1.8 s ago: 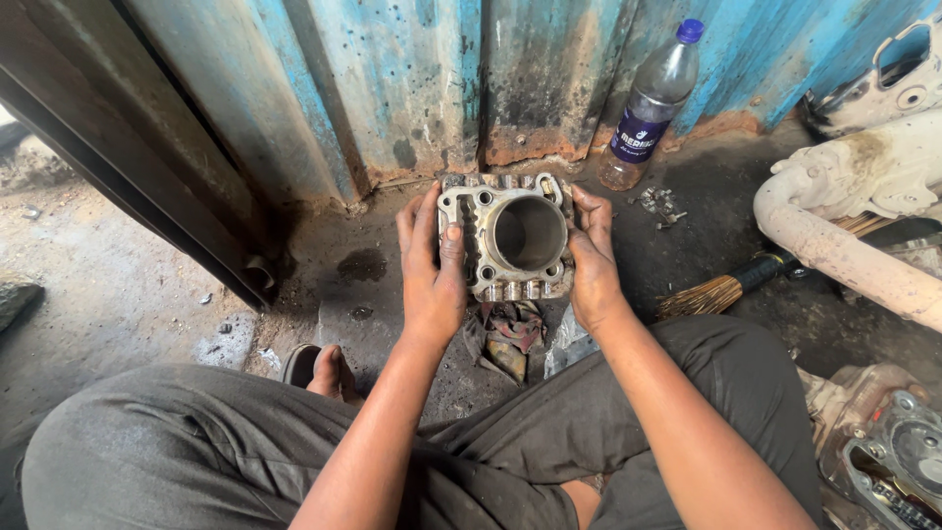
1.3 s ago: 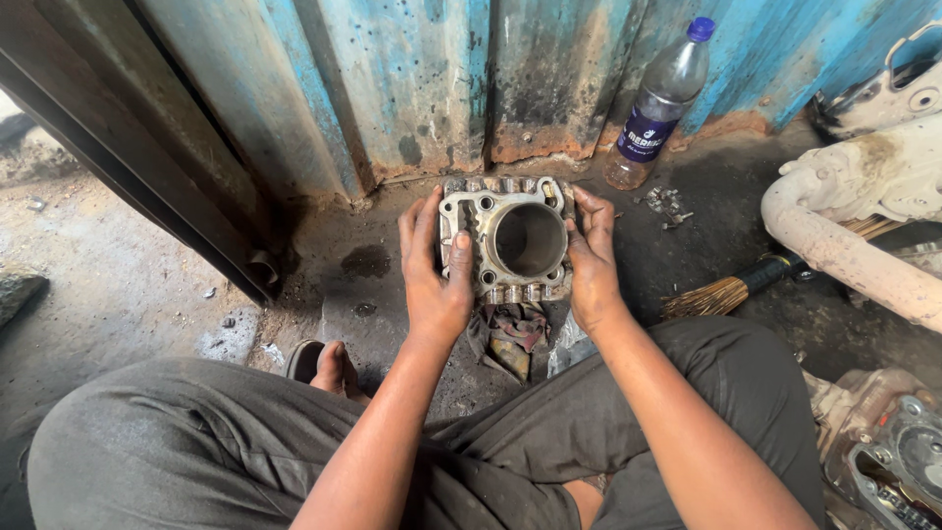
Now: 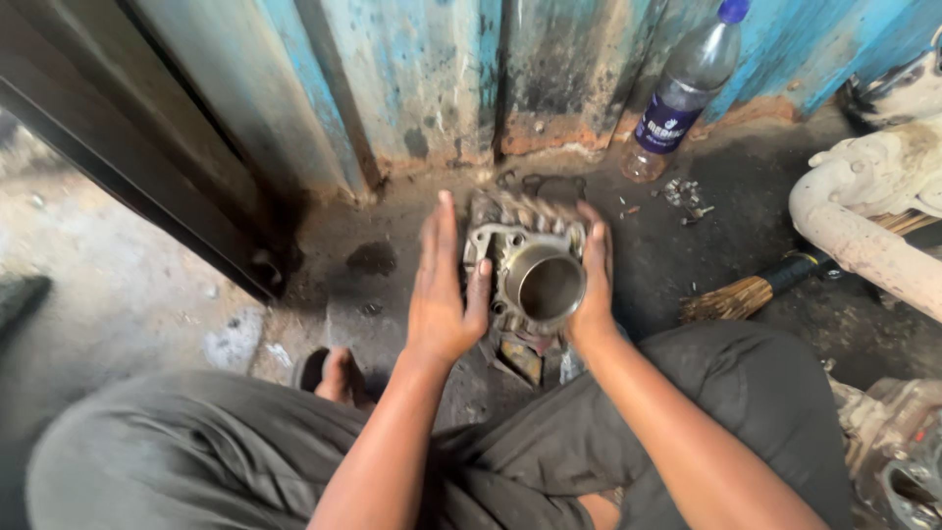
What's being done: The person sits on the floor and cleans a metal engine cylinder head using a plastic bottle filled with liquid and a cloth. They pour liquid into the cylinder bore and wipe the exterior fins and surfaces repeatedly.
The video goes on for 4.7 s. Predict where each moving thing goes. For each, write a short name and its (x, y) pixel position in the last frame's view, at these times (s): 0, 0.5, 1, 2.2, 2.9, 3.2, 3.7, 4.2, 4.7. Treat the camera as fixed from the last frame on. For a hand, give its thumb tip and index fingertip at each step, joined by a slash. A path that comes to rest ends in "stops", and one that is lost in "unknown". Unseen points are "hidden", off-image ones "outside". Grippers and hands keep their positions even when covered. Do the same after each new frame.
finned metal engine cylinder: (527, 272) (535, 274) (550, 264) (522, 257) (479, 286) (480, 288) (470, 254) (465, 245) (465, 234)
left hand: (485, 264)/(445, 194) (507, 279)/(475, 206) (513, 272)/(486, 200) (476, 278)/(442, 213) (423, 250)/(455, 262) (419, 248)/(442, 266) (430, 236)/(403, 249) (409, 232)/(402, 242) (414, 223)/(378, 228)
right hand: (604, 227)/(584, 200) (609, 238)/(586, 238) (624, 216)/(609, 236) (594, 203)/(574, 225) (526, 245)/(502, 261) (525, 253)/(511, 276) (538, 249)/(517, 267) (525, 262)/(533, 252) (597, 431)/(585, 389)

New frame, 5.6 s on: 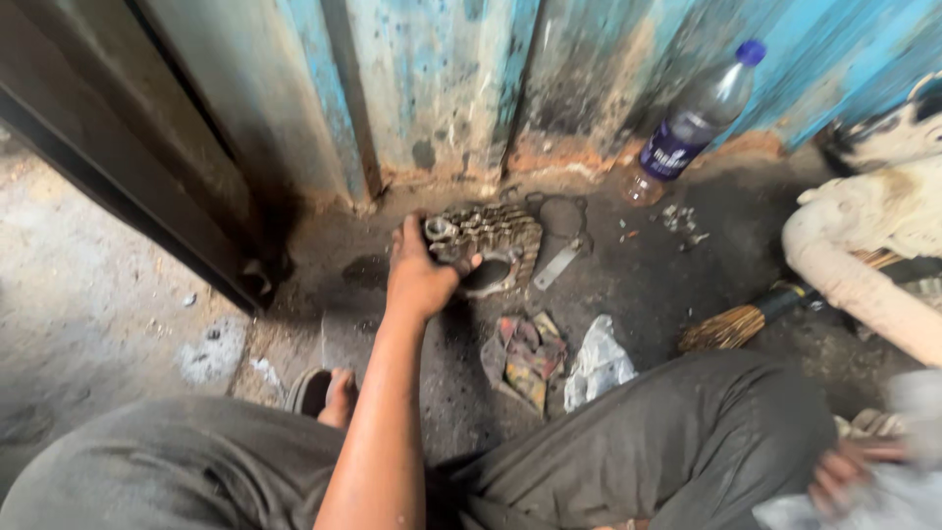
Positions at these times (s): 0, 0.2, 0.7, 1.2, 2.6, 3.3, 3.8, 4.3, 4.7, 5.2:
finned metal engine cylinder: (484, 247) (481, 251) (471, 252) (497, 273) (517, 271) (515, 274) (521, 274) stops
light grey cloth: (883, 478) (803, 491) (706, 256) (551, 259) (487, 305) (723, 283) (603, 311) (591, 307) (594, 313) (592, 305)
left hand: (476, 262)/(424, 210) (473, 263)/(421, 212) (469, 280)/(426, 220) (492, 317)/(445, 254) (494, 328)/(462, 253) (485, 333)/(476, 249) (480, 328)/(485, 244) (492, 326)/(490, 244) (499, 330)/(498, 247) (500, 328)/(499, 247)
right hand: (821, 423)/(837, 397) (825, 443)/(838, 420) (697, 276)/(691, 257) (554, 267)/(564, 254) (515, 323)/(518, 313) (784, 248)/(779, 238) (588, 303)/(579, 295) (570, 306)/(577, 289) (582, 312)/(580, 296) (582, 306)/(579, 285)

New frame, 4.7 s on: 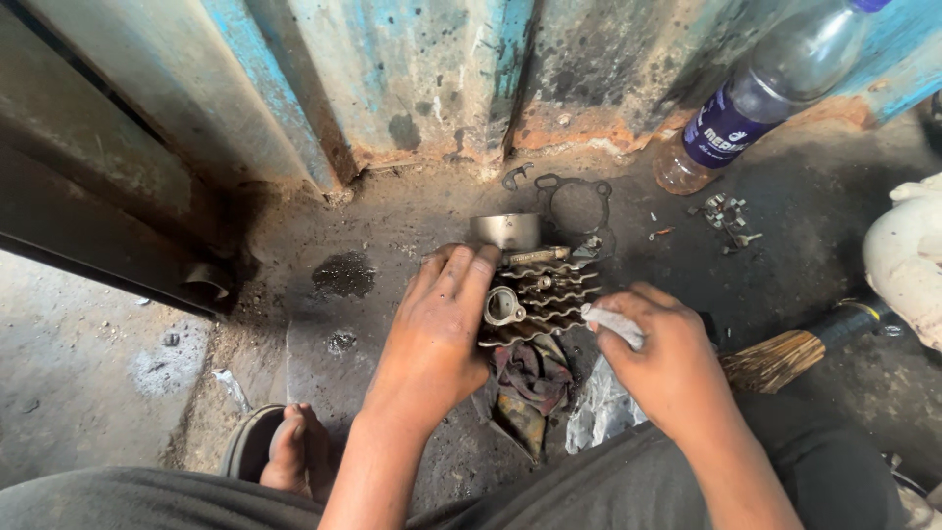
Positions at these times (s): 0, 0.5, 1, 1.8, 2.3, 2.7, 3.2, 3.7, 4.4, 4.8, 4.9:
finned metal engine cylinder: (530, 286) (530, 283) (534, 284) (537, 287) (548, 288) (548, 284) (560, 287) (564, 285) (560, 291) (558, 285) (559, 280)
light grey cloth: (618, 328) (617, 318) (614, 326) (618, 344) (614, 363) (607, 370) (628, 351) (609, 375) (620, 363) (629, 339) (628, 334)
left hand: (492, 352)/(490, 246) (493, 350)/(491, 247) (488, 347)/(496, 247) (499, 352)/(494, 247) (498, 369)/(510, 254) (515, 372)/(523, 264) (535, 376)/(543, 270) (534, 378)/(539, 269) (524, 364)/(531, 269) (518, 356)/(526, 259) (516, 350)/(523, 257)
right hand: (603, 328)/(600, 304) (602, 320)/(600, 291) (599, 322)/(601, 304) (613, 313)/(615, 300) (602, 319)/(606, 310) (601, 322)/(605, 315) (623, 306)/(623, 301) (608, 324)/(609, 326) (623, 309)/(619, 304) (625, 290)/(640, 287) (624, 287)/(637, 284)

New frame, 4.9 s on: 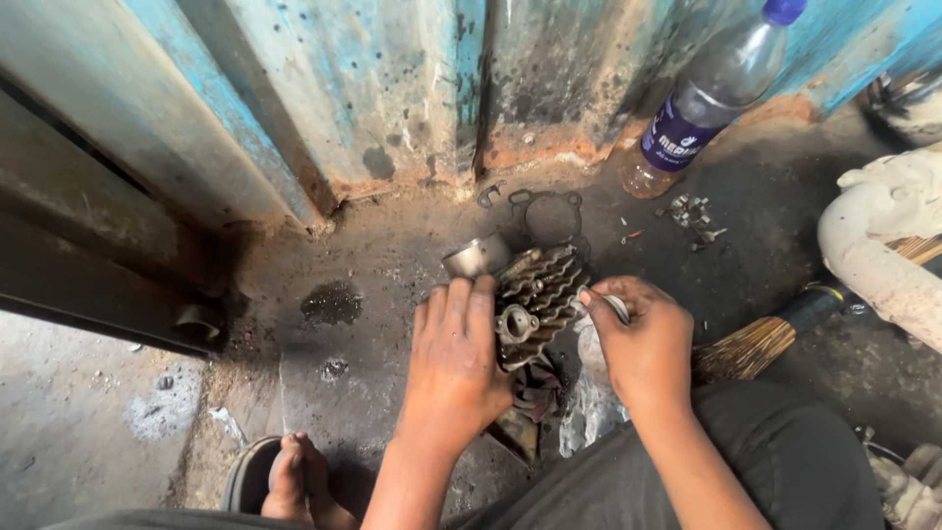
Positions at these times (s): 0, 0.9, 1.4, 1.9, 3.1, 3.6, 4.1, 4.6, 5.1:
finned metal engine cylinder: (521, 297) (538, 317) (522, 313) (511, 308) (500, 297) (462, 288) (446, 270) stops
light grey cloth: (595, 343) (592, 375) (586, 357) (586, 339) (614, 336) (579, 349) (591, 351) (572, 359) (578, 356)
left hand: (488, 367)/(485, 279) (529, 400)/(526, 300) (489, 378)/(486, 289) (480, 373)/(466, 281) (485, 363)/(458, 267) (440, 345)/(419, 255) (430, 320)/(381, 240) (428, 328)/(387, 245) (427, 328)/(387, 246)
right hand: (586, 298)/(599, 294) (594, 328)/(598, 319) (588, 306)/(594, 300) (581, 287)/(585, 284) (611, 274)/(617, 266) (562, 301)/(579, 286) (587, 281)/(602, 283) (561, 330)/(560, 269) (621, 316)/(628, 301)

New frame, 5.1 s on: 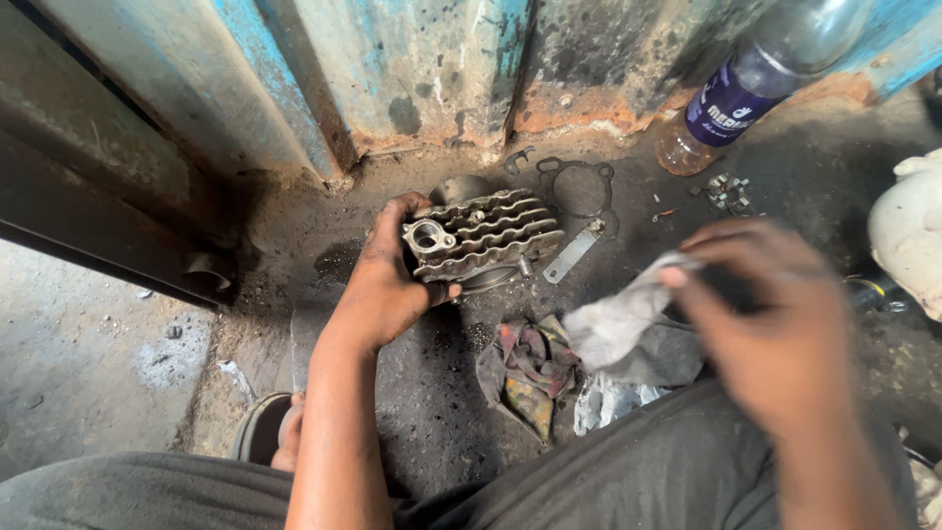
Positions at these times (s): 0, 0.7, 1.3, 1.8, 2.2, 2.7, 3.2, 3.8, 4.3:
finned metal engine cylinder: (480, 236) (485, 241) (502, 242) (510, 248) (514, 251) (566, 267) (587, 273) (592, 273) (583, 261)
light grey cloth: (626, 324) (617, 335) (597, 321) (589, 332) (594, 329) (613, 330) (624, 329) (628, 331) (627, 318)
left hand: (459, 290)/(425, 201) (460, 296)/(431, 208) (465, 296)/(457, 204) (467, 298)/(465, 209) (463, 308)/(465, 214) (509, 336)/(554, 214) (555, 368)/(610, 232) (560, 350)/(622, 241) (531, 330)/(573, 218)
right hand: (678, 285)/(685, 269) (612, 274)/(594, 256) (587, 266)/(594, 257) (585, 286)/(594, 283) (589, 286)/(595, 277) (622, 285)/(632, 282) (637, 279)/(636, 279) (637, 278)/(634, 284) (664, 262)/(657, 249)

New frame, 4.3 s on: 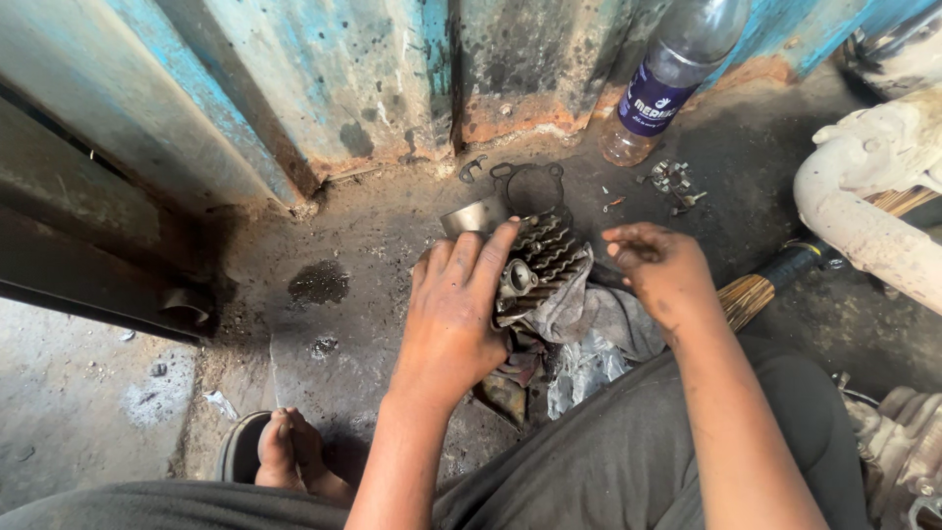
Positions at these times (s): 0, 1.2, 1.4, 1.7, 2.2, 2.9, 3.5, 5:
finned metal engine cylinder: (524, 261) (520, 270) (517, 270) (509, 276) (507, 276) (487, 262) (504, 262) (530, 266)
light grey cloth: (586, 309) (573, 318) (565, 317) (555, 316) (554, 321) (572, 307) (567, 312) (571, 315)
left hand: (487, 331)/(508, 222) (476, 340)/(505, 216) (468, 343)/(497, 215) (461, 344)/(484, 215) (461, 347)/(477, 213) (471, 332)/(438, 193) (464, 334)/(487, 204) (490, 334)/(512, 224)
right hand: (613, 253)/(606, 241) (590, 280)/(586, 276) (587, 274)/(583, 273) (580, 272)/(577, 271) (572, 288)/(572, 276) (600, 248)/(596, 237) (575, 277)/(577, 270) (577, 273)/(581, 271)

